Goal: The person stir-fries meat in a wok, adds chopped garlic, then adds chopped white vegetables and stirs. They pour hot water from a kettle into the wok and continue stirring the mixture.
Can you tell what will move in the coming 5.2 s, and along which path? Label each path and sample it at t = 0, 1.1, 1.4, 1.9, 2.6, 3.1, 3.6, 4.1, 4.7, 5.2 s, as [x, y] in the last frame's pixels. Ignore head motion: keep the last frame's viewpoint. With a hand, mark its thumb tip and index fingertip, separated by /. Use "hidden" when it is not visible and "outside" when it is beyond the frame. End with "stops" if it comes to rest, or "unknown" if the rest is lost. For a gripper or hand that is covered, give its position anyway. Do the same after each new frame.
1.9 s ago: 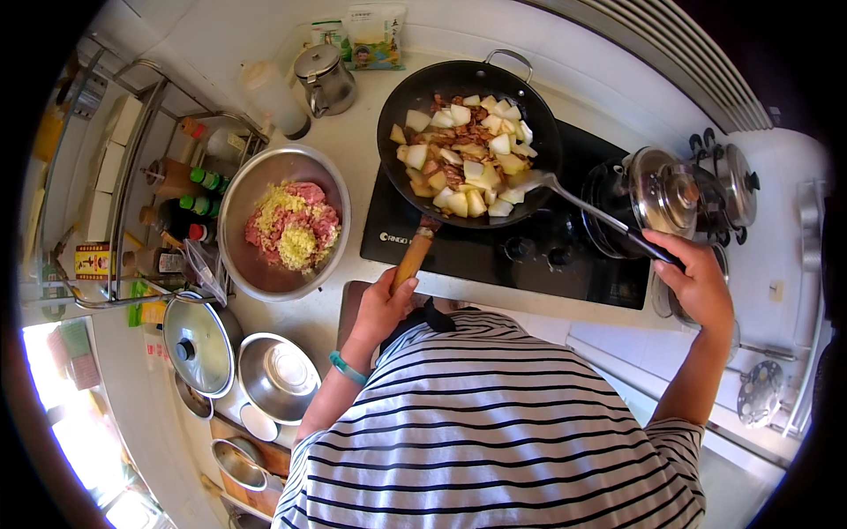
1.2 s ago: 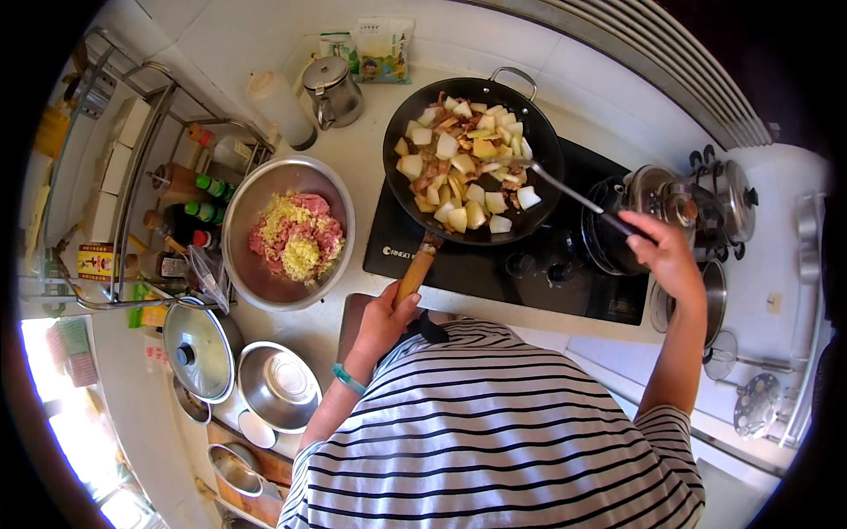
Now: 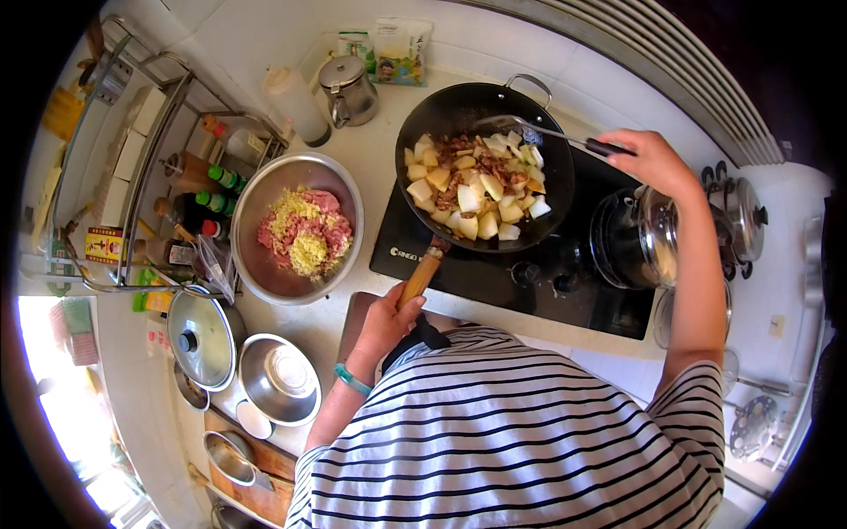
metal spatula with dark handle: [556, 135] [602, 247] [552, 239] [578, 193] [557, 207] [516, 136] [545, 194] [474, 166] [544, 178] [599, 244]
right hand: [611, 160]/[599, 138] [667, 297]/[660, 263] [599, 282]/[590, 256] [626, 243]/[622, 210] [609, 262]/[602, 227] [550, 166]/[542, 149] [622, 222]/[600, 199] [530, 176]/[502, 168] [583, 224]/[579, 196] [650, 303]/[647, 267]

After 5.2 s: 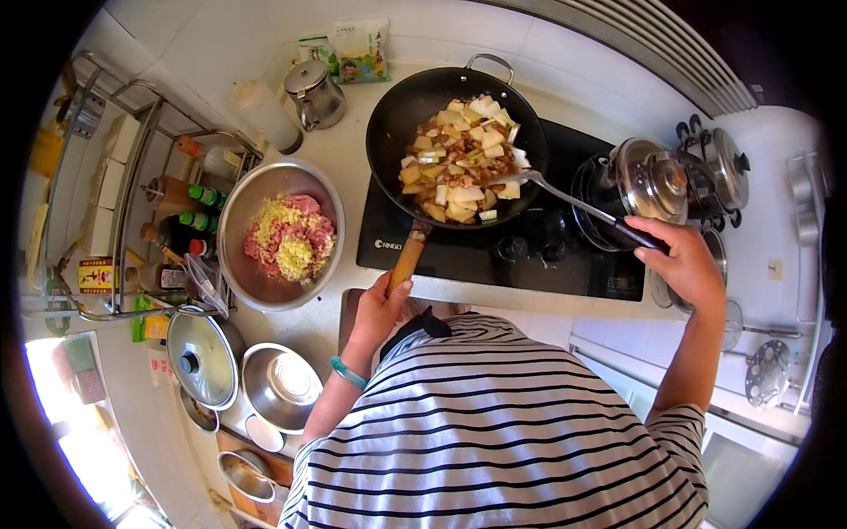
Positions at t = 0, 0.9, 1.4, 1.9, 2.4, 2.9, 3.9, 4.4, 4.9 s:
metal spatula with dark handle: [580, 205] [539, 126] [554, 152] [596, 192] [536, 169] [541, 147] [507, 94] [516, 121] [453, 108]
left hand: [409, 284]/[403, 276] [409, 284]/[402, 275] [408, 284]/[400, 275] [407, 283]/[401, 275] [409, 282]/[400, 273] [405, 284]/[390, 273] [396, 287]/[379, 265] stops
right hand: [641, 258]/[632, 222] [591, 169]/[582, 140] [591, 188]/[585, 164] [664, 226]/[648, 197] [584, 207]/[573, 181] [579, 185]/[575, 163] [550, 93]/[542, 93] [587, 126]/[566, 105] [513, 109]/[497, 95]

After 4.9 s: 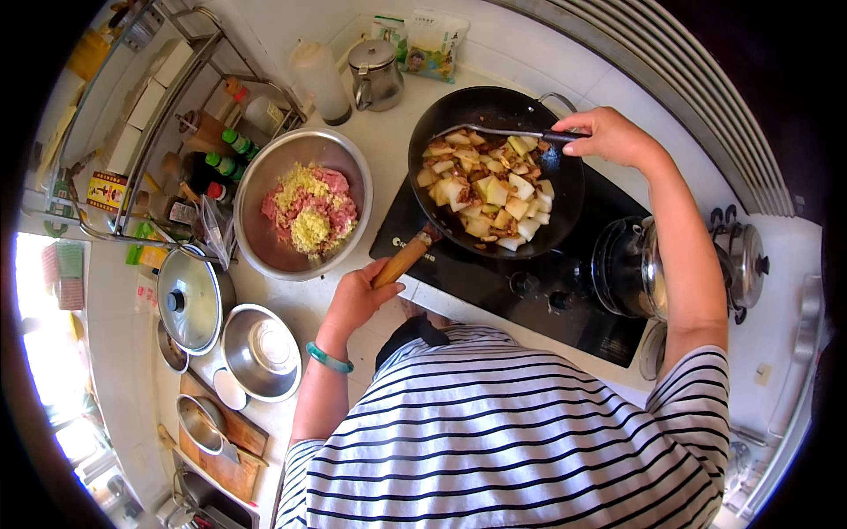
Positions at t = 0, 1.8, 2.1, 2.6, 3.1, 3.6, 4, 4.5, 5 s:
metal spatula with dark handle: [510, 132] [541, 205] [553, 236] [565, 234] [519, 183] [541, 179] [568, 208] [573, 197] [511, 153]
right hand: [567, 152]/[556, 132] [600, 266]/[593, 232] [613, 288]/[603, 256] [612, 283]/[608, 257] [563, 234]/[559, 208] [589, 234]/[585, 207] [592, 268]/[592, 242] [595, 247]/[598, 225] [557, 197]/[552, 175]

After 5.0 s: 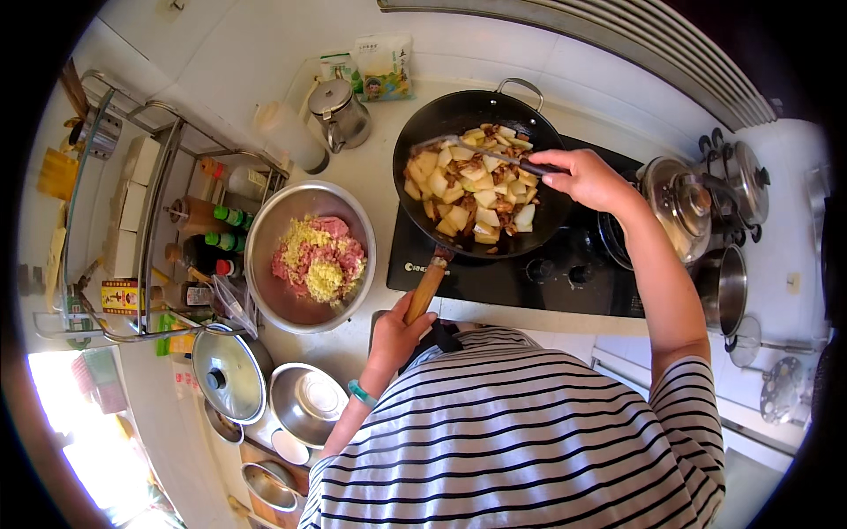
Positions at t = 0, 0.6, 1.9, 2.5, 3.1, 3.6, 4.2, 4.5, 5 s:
metal spatula with dark handle: [490, 153] [596, 213] [538, 219] [510, 227] stops
large steel kettle with black handle: [679, 208] [679, 208] [679, 208] [679, 208] [668, 213] [677, 235] [668, 241] [668, 239] [662, 235]
left hand: [431, 317]/[416, 294] [431, 318]/[415, 295] [403, 302]/[382, 290] [497, 258]/[483, 235] [701, 194]/[702, 185] [702, 196]/[703, 187] [672, 191]/[671, 180] [660, 184]/[660, 173] [646, 170]/[646, 164]
right hand: [545, 181]/[535, 161] [654, 257]/[643, 230] [557, 288]/[553, 252] [692, 238]/[695, 222] [713, 201]/[710, 198] [734, 204]/[727, 205] [721, 199]/[718, 199] [711, 195]/[715, 195] [701, 186]/[711, 180]

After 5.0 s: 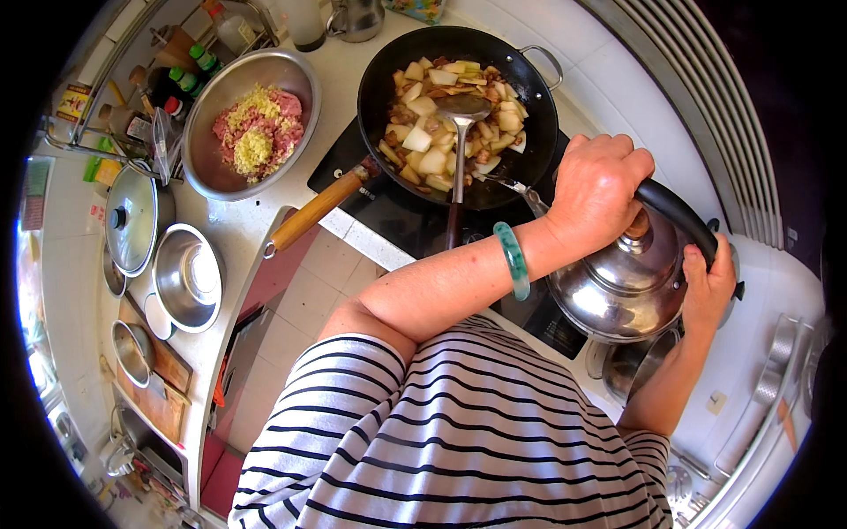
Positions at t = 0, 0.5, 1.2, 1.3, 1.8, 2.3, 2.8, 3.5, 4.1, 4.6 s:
metal spatula with dark handle: [459, 169] [459, 169] [459, 169] [459, 169] [455, 182] [431, 166] [411, 159] [379, 157] [384, 156] [386, 163]
large steel kettle with black handle: [618, 268] [617, 266] [618, 252] [617, 251] [618, 248] [618, 247] [619, 246] [616, 249] stops
left hand: [635, 189]/[639, 180] [633, 183]/[632, 173] [591, 187]/[598, 139] [532, 192]/[522, 149] [444, 233]/[452, 239] [416, 218]/[423, 224] [389, 226]/[400, 225] [362, 224]/[370, 229] [367, 222]/[372, 220] [377, 217]/[366, 198]
right hand: [684, 243]/[697, 246] [682, 233]/[697, 237] [673, 213]/[695, 225] [673, 210]/[695, 223] [668, 200]/[692, 216] [667, 194]/[691, 212] [669, 192]/[684, 199] [662, 194]/[680, 204] [660, 188]/[679, 198] [658, 188]/[681, 199]

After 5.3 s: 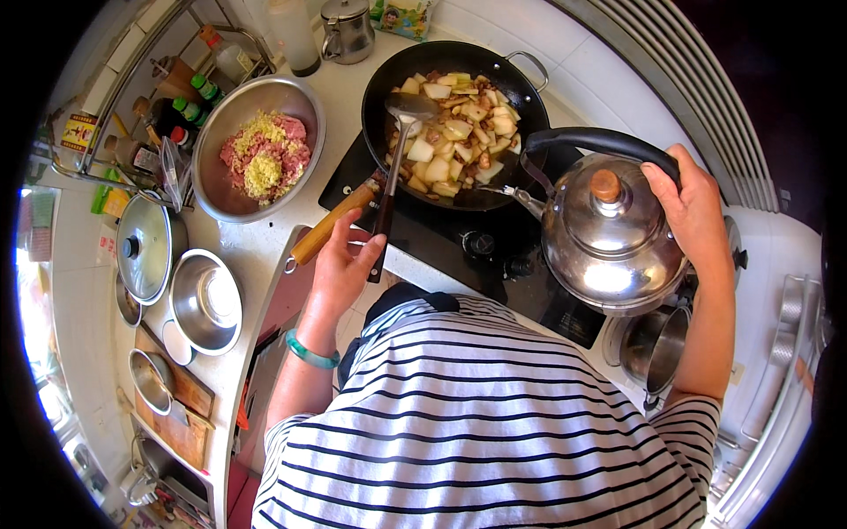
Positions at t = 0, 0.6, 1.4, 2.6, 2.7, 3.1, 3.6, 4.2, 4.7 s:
right hand: [644, 165]/[667, 173] [640, 165]/[666, 171] [636, 158]/[666, 168] [631, 151]/[662, 164] [631, 150]/[661, 163] [626, 149]/[657, 162] [623, 145]/[655, 159] [621, 142]/[651, 155] [617, 139]/[647, 149]

